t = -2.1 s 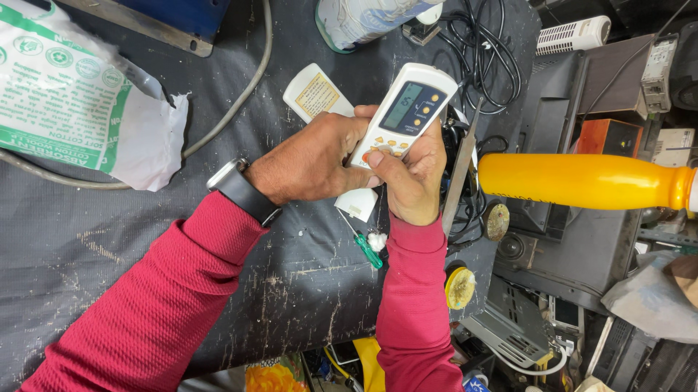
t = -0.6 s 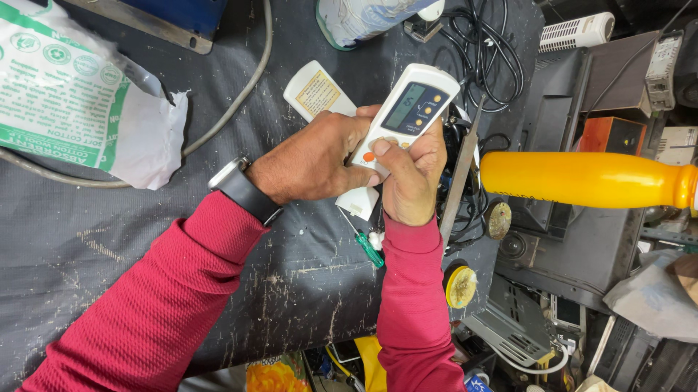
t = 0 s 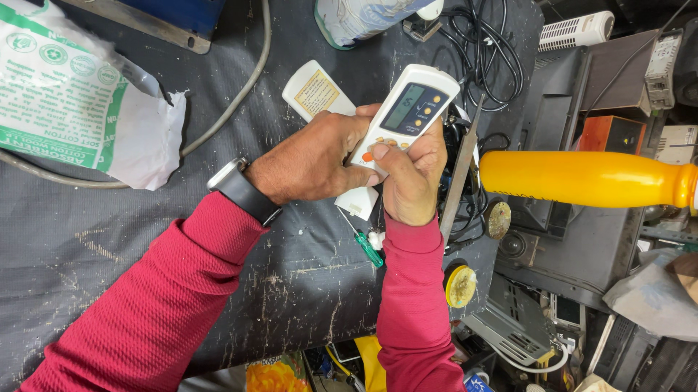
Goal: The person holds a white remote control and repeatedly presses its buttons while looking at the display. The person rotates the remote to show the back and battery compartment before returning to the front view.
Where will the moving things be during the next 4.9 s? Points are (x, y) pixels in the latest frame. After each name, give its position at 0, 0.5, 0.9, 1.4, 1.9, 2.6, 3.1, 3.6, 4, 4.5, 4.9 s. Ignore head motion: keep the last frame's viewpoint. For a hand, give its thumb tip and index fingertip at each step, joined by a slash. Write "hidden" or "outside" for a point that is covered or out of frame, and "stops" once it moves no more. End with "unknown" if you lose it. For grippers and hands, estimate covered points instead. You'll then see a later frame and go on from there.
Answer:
right hand: (381, 148)/(399, 102) (380, 145)/(399, 103) (382, 157)/(397, 102) (377, 153)/(396, 104) (387, 160)/(396, 101) (392, 157)/(396, 99) (390, 150)/(395, 103) (393, 155)/(396, 101) (404, 148)/(393, 96) (402, 152)/(400, 96) (378, 141)/(396, 102)

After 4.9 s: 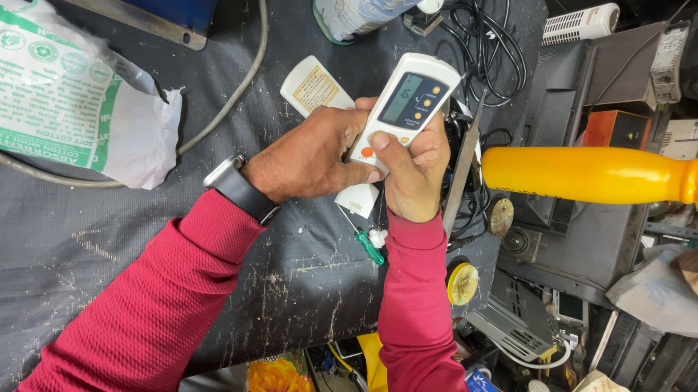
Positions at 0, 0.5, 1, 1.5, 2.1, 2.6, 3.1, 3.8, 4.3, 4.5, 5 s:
white remote control with display: (404, 112) (404, 111) (404, 111) (400, 106) (401, 106) (400, 101) (391, 92) (383, 152) (372, 158) (349, 168) (263, 269)
small white battery cover: (357, 199) (357, 199) (357, 199) (357, 199) (357, 199) (357, 199) (357, 199) (357, 199) (354, 216) (367, 240) (370, 280)
left hand: (378, 179)/(389, 142) (380, 180)/(393, 139) (380, 178)/(384, 142) (379, 176)/(391, 134) (377, 176)/(385, 137) (376, 176)/(393, 129) (378, 158)/(398, 110) (354, 202)/(370, 169) (358, 209)/(367, 174) (334, 229)/(345, 183) (311, 316)/(295, 246)
right hand: (378, 135)/(396, 95) (383, 134)/(403, 89) (384, 149)/(401, 84) (372, 144)/(394, 91) (377, 149)/(396, 92) (374, 168)/(389, 88) (427, 140)/(447, 103) (356, 266)/(366, 236) (351, 281)/(381, 241) (372, 326)/(378, 252) (366, 331)/(352, 265)

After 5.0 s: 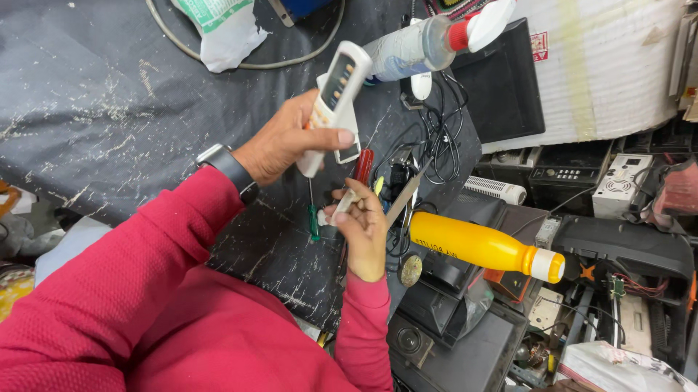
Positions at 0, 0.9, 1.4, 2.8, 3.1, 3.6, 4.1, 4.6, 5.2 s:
white remote control with display: (330, 109) (278, 95) (281, 98) (338, 148) (337, 134) (309, 94) (313, 96) (326, 122) (322, 126)
white remote back shell with yellow label: (346, 126) (374, 99) (304, 91) (350, 136) (358, 126) (323, 86) (325, 88) (332, 113) (329, 116)
small white battery cover: (344, 207) (329, 193) stops
left hand: (341, 143)/(344, 118) (228, 44)/(310, 71) (239, 55)/(313, 64) (347, 168)/(359, 148) (346, 145)/(360, 141) (294, 58)/(339, 68) (294, 66)/(346, 70) (319, 94)/(361, 103) (283, 81)/(353, 111)
right hand: (338, 215)/(345, 179) (353, 129)/(384, 114) (281, 136)/(307, 96) (367, 148)/(350, 117) (376, 120)/(355, 100) (324, 155)/(316, 133) (360, 146)/(322, 136) (377, 158)/(330, 146) (350, 167)/(331, 155)

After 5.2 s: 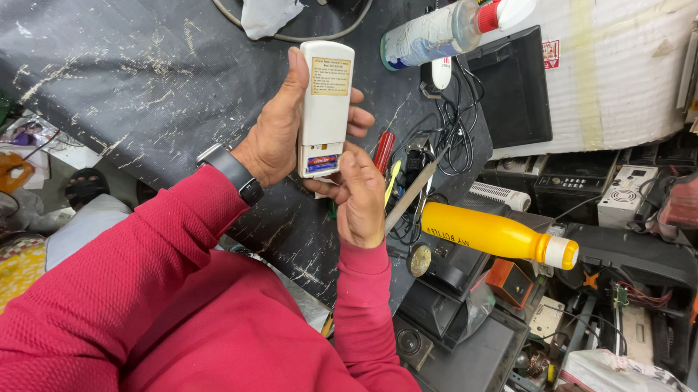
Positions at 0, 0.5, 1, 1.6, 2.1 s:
white remote control with display: (324, 111) (301, 94) (305, 98) (326, 112) (347, 99)
white remote back shell with yellow label: (326, 106) (306, 89) (310, 94) (332, 113) (352, 104)
left hand: (288, 58)/(356, 97) (258, 41)/(327, 74) (275, 51)/(326, 90) (322, 97)/(326, 122) (332, 95)/(324, 116)
right hand: (351, 156)/(330, 144) (323, 167)/(333, 147) (309, 164)/(323, 146) (329, 129)/(358, 96) (319, 111)/(362, 91)

